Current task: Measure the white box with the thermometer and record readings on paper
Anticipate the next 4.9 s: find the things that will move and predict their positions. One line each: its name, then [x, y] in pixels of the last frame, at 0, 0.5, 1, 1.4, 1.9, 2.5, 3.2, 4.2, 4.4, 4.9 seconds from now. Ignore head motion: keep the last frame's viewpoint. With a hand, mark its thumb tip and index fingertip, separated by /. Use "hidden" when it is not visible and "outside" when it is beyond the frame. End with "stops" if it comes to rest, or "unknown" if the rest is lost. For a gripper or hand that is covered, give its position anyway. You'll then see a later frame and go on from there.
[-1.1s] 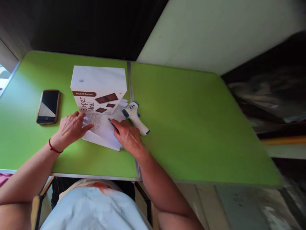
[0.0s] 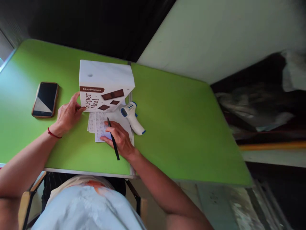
black pen: [113, 139] [134, 133] [127, 138] [127, 138] [127, 138] [127, 138] [127, 138] [129, 137] [129, 137] [134, 139]
left hand: [82, 109]/[81, 97] [100, 127]/[96, 125] [100, 142]/[101, 142] [100, 141]/[102, 141] [100, 141]/[101, 142] [99, 141]/[101, 142] [100, 141]/[102, 142] stops
right hand: [102, 135]/[102, 133] [116, 128]/[114, 127] [109, 131]/[111, 135] [109, 130]/[110, 135] [110, 131]/[111, 135] [110, 130]/[111, 135] [111, 131]/[112, 135] [113, 130]/[113, 134] [112, 130]/[113, 134] [117, 127]/[116, 127]

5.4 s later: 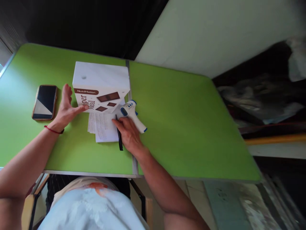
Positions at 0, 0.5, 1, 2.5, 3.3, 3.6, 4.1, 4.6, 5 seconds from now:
white and blue infrared thermometer: [132, 115] [132, 115] [135, 111] [112, 126] [113, 126] [113, 126] [113, 126] [136, 110] [130, 112]
right hand: [117, 126]/[110, 121] [122, 125]/[113, 120] [124, 119]/[125, 113] [102, 133]/[103, 132] [101, 134]/[103, 132] [102, 133]/[103, 132] [102, 133]/[104, 132] [127, 119]/[133, 112] [127, 118]/[129, 114]

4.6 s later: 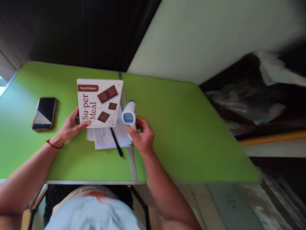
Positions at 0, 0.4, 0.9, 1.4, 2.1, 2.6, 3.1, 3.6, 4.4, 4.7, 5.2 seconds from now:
white Super Meal box: [99, 103] [100, 103] [95, 93] stops
black pen: [117, 142] [117, 142] [116, 137] [139, 145] [127, 144] [126, 145] [126, 145] stops
left hand: [91, 124]/[87, 110] [89, 123]/[80, 103] [86, 113]/[78, 102] [91, 122]/[82, 126] [97, 145]/[99, 142] stops
right hand: [124, 127]/[129, 120] [125, 125]/[126, 122] [114, 136]/[106, 131] [121, 134]/[116, 133] [108, 137]/[110, 141] [107, 138]/[109, 142] [108, 138]/[110, 142] stops

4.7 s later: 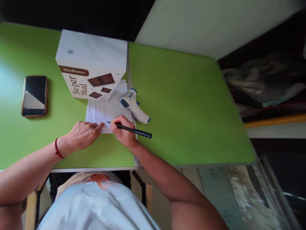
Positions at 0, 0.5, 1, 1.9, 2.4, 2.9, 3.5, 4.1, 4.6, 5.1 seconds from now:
white Super Meal box: [92, 65] [92, 65] [92, 65] [92, 65] [92, 65] [94, 73] [94, 79] stops
white and blue infrared thermometer: [134, 105] [134, 105] [134, 105] [134, 105] [134, 105] [127, 104] [111, 122] stops
black pen: [130, 129] [129, 129] [129, 129] [131, 128] [116, 126] [114, 125] stops
left hand: [96, 130]/[100, 127] [96, 130]/[99, 127] [96, 130]/[99, 127] [96, 131]/[99, 127] [70, 101]/[66, 93] [84, 101]/[77, 84] [83, 97]/[81, 100] [85, 106]/[84, 98] [86, 109]/[83, 96] [85, 109]/[83, 97]
right hand: [109, 123]/[112, 127] [110, 123]/[112, 126] [110, 122]/[112, 125] [111, 121]/[112, 125] [118, 118]/[106, 114] [124, 110]/[127, 102] [104, 126]/[104, 127] [101, 129]/[99, 125] stops

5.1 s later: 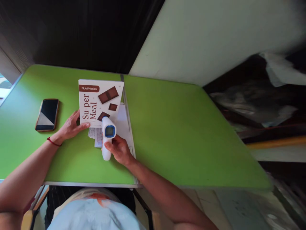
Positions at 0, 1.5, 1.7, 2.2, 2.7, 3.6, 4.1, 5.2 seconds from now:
white Super Meal box: [99, 103] [101, 98] [96, 92] [93, 92] [95, 94] stops
white and blue infrared thermometer: [109, 135] [117, 132] [135, 121] [131, 122] [133, 124] stops
black pen: [115, 141] [115, 141] [115, 141] [115, 141] [115, 141] [132, 145] [129, 146] [128, 146]
left hand: [90, 125]/[89, 114] [89, 120]/[75, 98] [88, 116]/[71, 94] [86, 114]/[80, 102] [82, 115]/[76, 112] [104, 151]/[101, 150] [99, 153]/[100, 154] [98, 153]/[99, 155]
right hand: [102, 144]/[102, 141] [111, 140]/[111, 139] [127, 128]/[130, 121] [126, 126]/[132, 122] [115, 132]/[118, 129] [119, 135]/[111, 134] [111, 138]/[112, 141] [112, 138]/[112, 140]

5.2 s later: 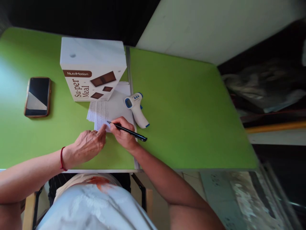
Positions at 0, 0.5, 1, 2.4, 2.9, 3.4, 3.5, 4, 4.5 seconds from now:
white Super Meal box: [93, 69] [93, 69] [93, 69] [93, 69] [93, 69] [91, 72] [91, 73] [96, 77] [98, 80]
white and blue infrared thermometer: [136, 109] [136, 109] [136, 109] [136, 109] [136, 109] [136, 109] [136, 109] [136, 109] [132, 104]
black pen: [127, 131] [127, 131] [128, 131] [131, 131] [117, 126] [115, 113] stops
stack of white paper sheets: [109, 111] [109, 111] [109, 111] [109, 111] [109, 111] [106, 110] [105, 110] [104, 118] [106, 119]
left hand: [96, 139]/[97, 141] [96, 138]/[97, 139] [97, 138]/[100, 137] [97, 137]/[99, 136] [89, 120]/[82, 127] [84, 98]/[74, 80] [84, 99]/[76, 84] [87, 98]/[85, 95] [87, 102]/[84, 100]
right hand: [111, 123]/[111, 126] [109, 124]/[111, 127] [111, 124]/[112, 127] [113, 123]/[114, 126] [121, 118]/[110, 113] [103, 129]/[105, 118] [102, 128]/[104, 118] [103, 125]/[105, 117] [125, 113]/[131, 106]

